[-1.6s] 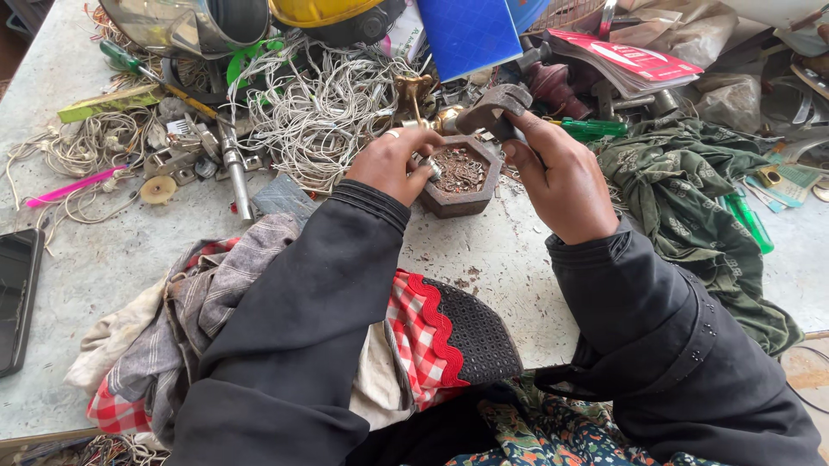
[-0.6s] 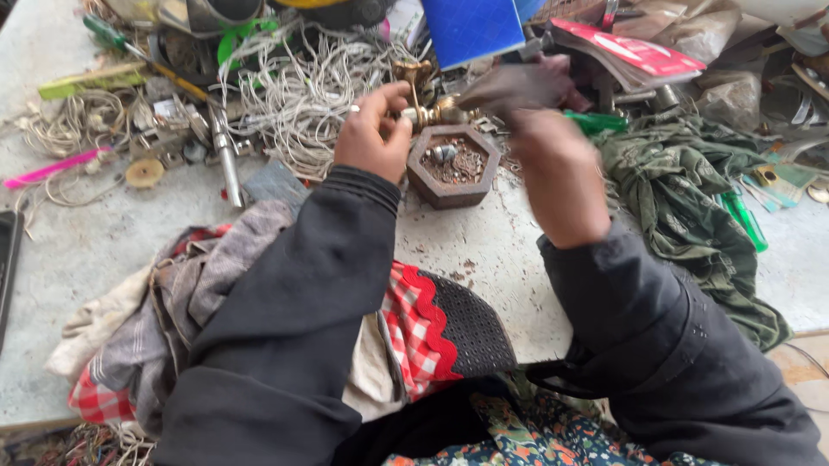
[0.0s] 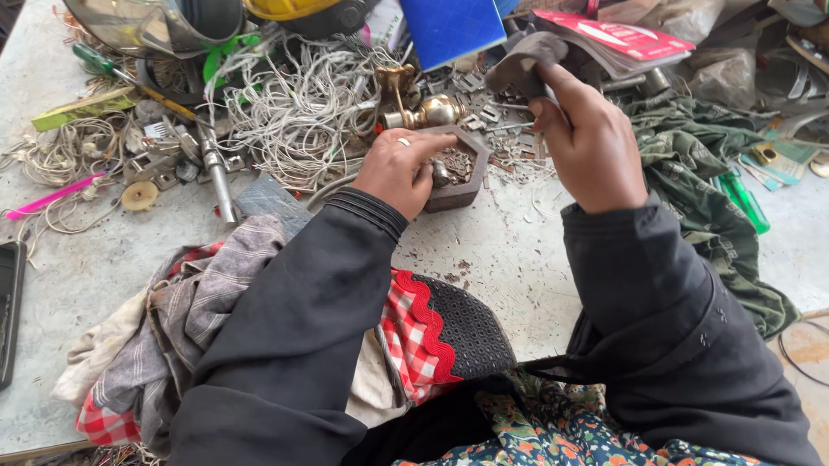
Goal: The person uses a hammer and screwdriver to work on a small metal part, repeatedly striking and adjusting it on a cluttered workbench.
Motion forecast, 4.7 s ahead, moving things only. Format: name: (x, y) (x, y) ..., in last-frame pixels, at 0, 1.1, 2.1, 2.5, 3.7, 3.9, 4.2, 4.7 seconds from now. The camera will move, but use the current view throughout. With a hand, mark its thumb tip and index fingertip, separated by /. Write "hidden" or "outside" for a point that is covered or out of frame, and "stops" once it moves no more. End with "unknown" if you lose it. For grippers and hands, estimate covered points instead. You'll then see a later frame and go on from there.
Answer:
dark metal hammer: (539, 78) (586, 171) stops
small cylindrical metal part: (439, 171) (457, 151) (456, 159) (446, 168) (459, 152) (463, 157) (461, 157) (459, 151)
left hand: (428, 164)/(450, 137) (447, 160)/(446, 140) (428, 166)/(429, 137) (430, 167)/(406, 164) (451, 159)/(440, 135) (456, 166)/(444, 137) (455, 164)/(442, 139) (451, 165)/(451, 131)
right hand: (541, 108)/(545, 68) (462, 165)/(460, 138) (430, 175)/(431, 137) (429, 190)/(431, 147) (454, 180)/(452, 135) (461, 177)/(457, 141) (461, 180)/(457, 143) (461, 172)/(455, 136)

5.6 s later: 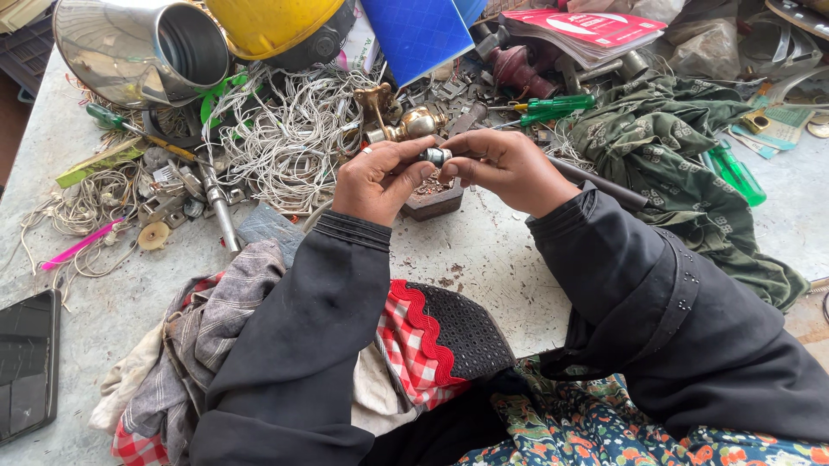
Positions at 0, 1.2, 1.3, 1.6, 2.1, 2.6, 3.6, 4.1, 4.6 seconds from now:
small cylindrical metal part: (437, 157) (436, 154) (436, 154) (435, 155) (434, 157) (430, 157) (434, 158) (442, 172) (446, 202)
left hand: (428, 171)/(428, 141) (432, 171)/(431, 140) (432, 169)/(429, 140) (431, 165)/(429, 144) (414, 153)/(430, 148) (404, 151)/(427, 149) (432, 172)/(423, 152) (426, 166)/(422, 150) (446, 214)/(450, 195)
right hand: (452, 165)/(441, 149) (448, 172)/(445, 142) (446, 171)/(445, 141) (451, 165)/(445, 148) (453, 169)/(441, 136) (451, 165)/(437, 141) (446, 172)/(439, 141) (457, 171)/(445, 157) (480, 132)/(473, 118)

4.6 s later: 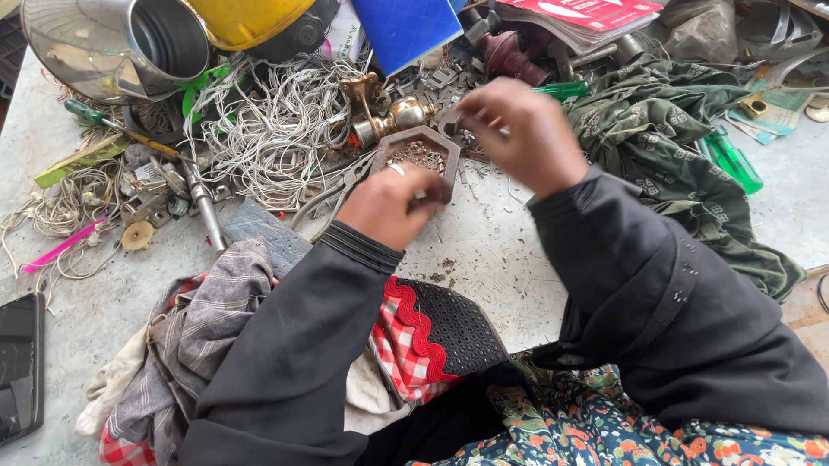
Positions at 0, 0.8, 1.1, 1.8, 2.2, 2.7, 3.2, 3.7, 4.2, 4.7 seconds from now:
small cylindrical metal part: (438, 194) (442, 219) (432, 164) (331, 133) (345, 145) (350, 138) (343, 133) (318, 127) (340, 117) (344, 109)
green-handled screwdriver with yellow collar: (551, 89) (527, 97) (526, 93) (399, 175) (395, 181) (395, 184) (417, 181) (422, 166) stops
left hand: (439, 206)/(442, 187) (445, 228)/(431, 212) (425, 172)/(429, 148) (299, 108)/(327, 101) (316, 120)/(341, 119) (341, 130)/(353, 109) (358, 133)/(344, 92) (342, 127)/(304, 93) (344, 125)/(324, 96) (341, 121)/(331, 97)
right hand: (470, 121)/(463, 107) (532, 84)/(536, 73) (536, 103)/(532, 76) (432, 190)/(392, 149) (426, 198)/(384, 162) (424, 200)/(384, 158) (418, 196)/(390, 148) (420, 182)/(399, 131) (419, 188)/(396, 140) (422, 184)/(398, 133)

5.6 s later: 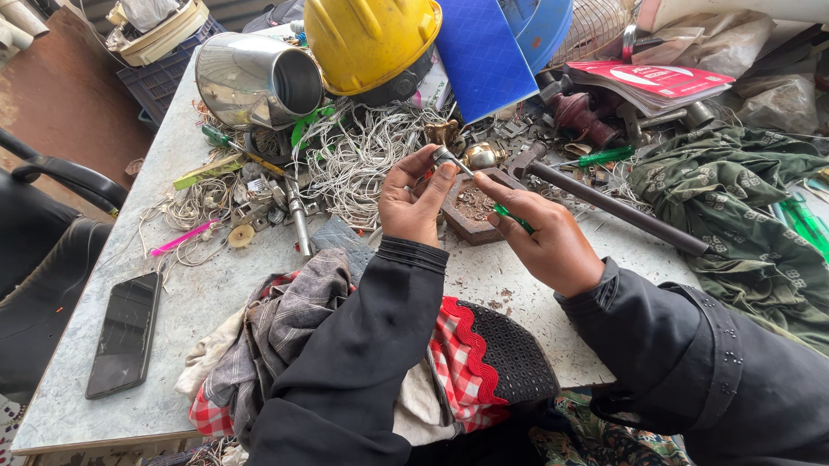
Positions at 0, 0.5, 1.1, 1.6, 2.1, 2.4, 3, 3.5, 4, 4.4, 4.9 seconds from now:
dark metal hammer: (598, 199) (598, 199) (598, 199) (598, 199) (598, 199) (598, 199) (598, 199) (598, 199) (598, 199) (567, 184) (594, 169)
small cylindrical metal part: (442, 158) (445, 166) (434, 157) (438, 155) (439, 163) (445, 166) (447, 164) (464, 184) (494, 209) (478, 211) (478, 212)
green-handled screwdriver with yellow collar: (503, 210) (510, 202) (510, 198) (506, 205) (506, 208) (505, 208) (505, 204) (523, 181) (507, 168) (448, 160) (440, 163)
left hand: (449, 168)/(433, 151) (456, 176)/(439, 158) (437, 160)/(432, 140) (443, 171)/(430, 142) (450, 177)/(433, 152) (456, 181)/(438, 155) (457, 180)/(441, 152) (472, 182)/(466, 173) (498, 201)/(487, 153) (462, 175)/(453, 142) (453, 164)/(457, 153)
right hand: (492, 220)/(479, 176) (500, 220)/(481, 178) (501, 214)/(485, 173) (497, 220)/(480, 174) (496, 222)/(478, 175) (496, 223)/(479, 176) (493, 219)/(481, 177) (522, 218)/(498, 170) (511, 190)/(499, 157) (562, 194)/(567, 164) (578, 171)/(585, 157)

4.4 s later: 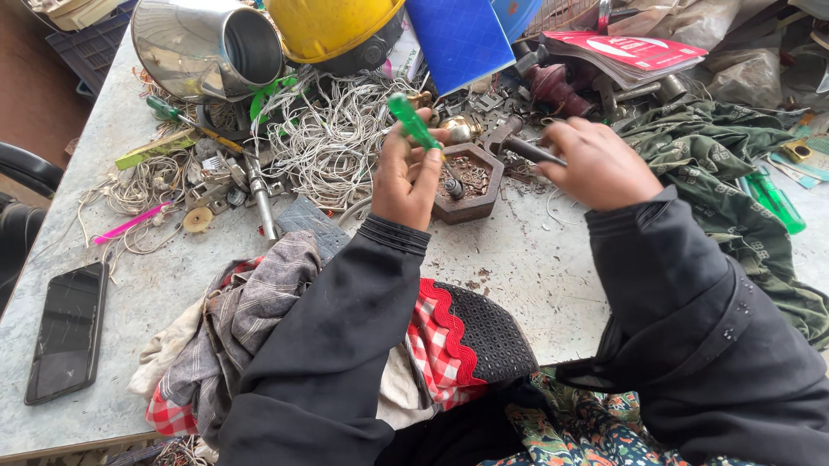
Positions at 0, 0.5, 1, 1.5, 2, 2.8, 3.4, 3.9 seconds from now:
dark metal hammer: (544, 158) (569, 144) (549, 16) outside (488, 76) (535, 143) (554, 154) (554, 154)
small cylindrical metal part: (453, 188) (453, 189) (457, 186) (466, 186) (468, 185) (468, 150) (535, 133) (534, 142)
green-handled screwdriver with yellow collar: (421, 133) (412, 137) (441, 124) (456, 124) (454, 121) (403, 157) (468, 176) (475, 174)
left hand: (436, 149)/(427, 114) (426, 138)/(431, 126) (459, 134)/(458, 120) (478, 131)/(477, 118) (475, 133)/(474, 121) (431, 155)/(427, 142) (483, 187)/(489, 163) (482, 185)/(482, 155)
right hand: (537, 169)/(542, 138) (553, 146)/(560, 131) (592, 79)/outside (683, 45)/(645, 31) (591, 104)/(553, 58) (518, 150)/(504, 114) (522, 142)/(511, 117) (513, 160)/(513, 120)

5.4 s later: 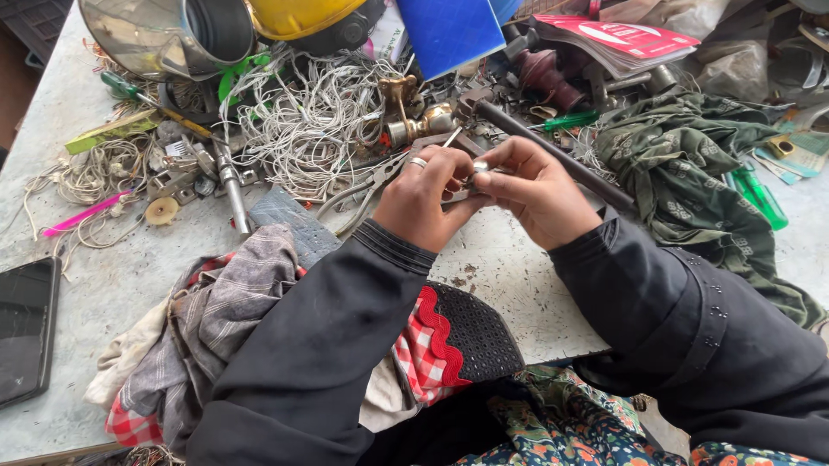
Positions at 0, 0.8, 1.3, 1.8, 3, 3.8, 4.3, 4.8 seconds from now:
small cylindrical metal part: (478, 170) (465, 192) (460, 174) (465, 176) (468, 170) (472, 181) (467, 188) (450, 178)
left hand: (487, 200)/(469, 166) (477, 201)/(469, 177) (455, 182)/(454, 159) (454, 174)/(468, 156) (467, 179)/(455, 156) (472, 191)/(461, 163) (470, 192)/(445, 182) (449, 179)/(435, 164)
right hand: (490, 177)/(490, 162) (480, 182)/(467, 185) (486, 167)/(470, 173) (474, 196)/(472, 168) (479, 189)/(474, 158) (470, 207)/(463, 165) (467, 211)/(464, 185) (464, 203)/(455, 153)

